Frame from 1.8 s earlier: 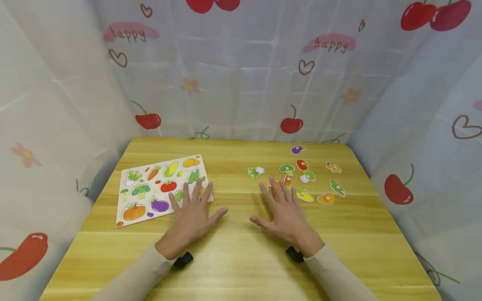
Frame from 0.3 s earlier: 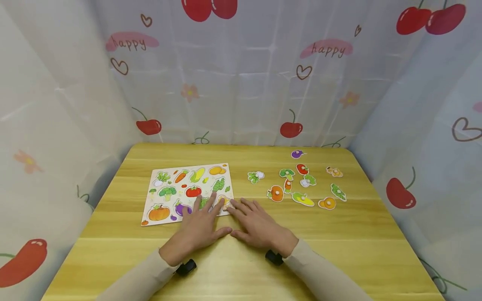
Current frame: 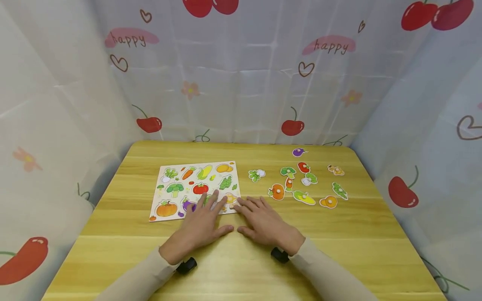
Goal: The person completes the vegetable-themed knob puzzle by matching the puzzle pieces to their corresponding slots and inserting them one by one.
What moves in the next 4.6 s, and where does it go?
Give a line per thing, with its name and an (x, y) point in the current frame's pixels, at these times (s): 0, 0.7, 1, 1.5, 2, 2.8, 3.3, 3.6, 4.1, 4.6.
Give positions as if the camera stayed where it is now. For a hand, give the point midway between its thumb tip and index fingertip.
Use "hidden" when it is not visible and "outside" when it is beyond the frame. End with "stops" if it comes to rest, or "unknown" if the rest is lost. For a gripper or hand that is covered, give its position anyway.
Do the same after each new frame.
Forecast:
wooden vegetable puzzle board: (196, 191) (222, 190) (231, 192) (241, 195) stops
white radish puzzle piece: (257, 175) (257, 175) (257, 175) (257, 175) (257, 175) (281, 180) (282, 178) (280, 175) (270, 172) (245, 177)
left hand: (232, 212) (198, 206) (201, 207) unknown
right hand: (238, 218) (262, 217) (273, 220) (283, 220) (291, 191) (289, 178) (289, 177) (288, 175) (275, 173) (250, 177)

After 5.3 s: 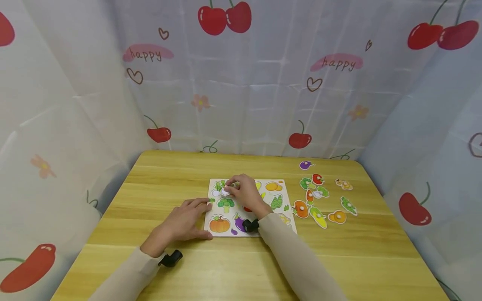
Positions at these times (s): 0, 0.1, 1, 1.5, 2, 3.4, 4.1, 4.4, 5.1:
right hand: (227, 188) (225, 189) (219, 189) (219, 189) (225, 191) (279, 194) (309, 196) stops

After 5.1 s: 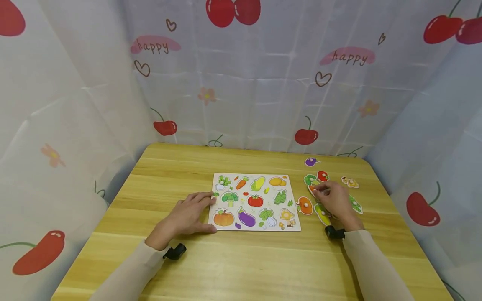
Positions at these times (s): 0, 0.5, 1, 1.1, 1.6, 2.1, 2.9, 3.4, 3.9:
orange carrot puzzle piece: (314, 190) (311, 186) (304, 183) (302, 183) (289, 186) (274, 185) (247, 184) (241, 185) (241, 184)
right hand: (316, 191) (313, 186) (307, 183) (305, 183) (291, 185) (275, 185) (250, 183) (243, 184) (241, 186)

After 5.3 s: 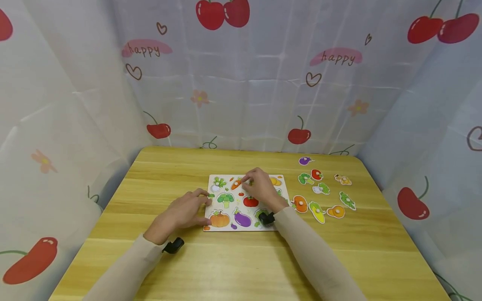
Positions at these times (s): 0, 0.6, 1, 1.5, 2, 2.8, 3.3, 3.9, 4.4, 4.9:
yellow corn puzzle piece: (317, 213) (317, 213) (317, 213) (317, 213) (317, 213) (317, 210) (316, 209) (315, 205) (312, 203) (306, 201)
right hand: (244, 185) (257, 187) (270, 190) (292, 197) (308, 205) (316, 209) (317, 209) (317, 204) (315, 202) (310, 199)

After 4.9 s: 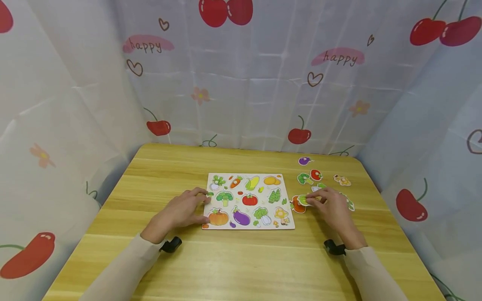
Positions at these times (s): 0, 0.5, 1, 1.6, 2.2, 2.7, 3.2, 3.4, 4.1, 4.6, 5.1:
yellow corn puzzle piece: (305, 201) (299, 199) (292, 195) (279, 191) (267, 186) (257, 184) (253, 184) stops
right hand: (309, 199) (302, 196) (294, 192) (281, 188) (269, 185) (260, 182) (255, 181) stops

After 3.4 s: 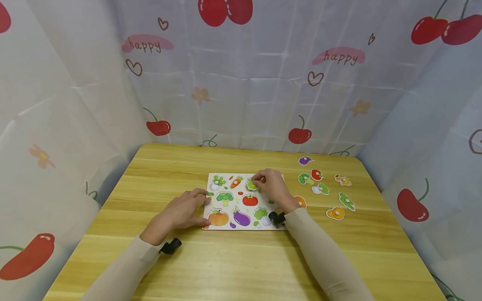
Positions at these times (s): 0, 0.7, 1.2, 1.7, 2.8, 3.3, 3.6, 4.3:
right hand: (254, 181) (252, 183) (252, 182) (253, 182) (273, 180) (286, 183) (293, 186) (310, 195)

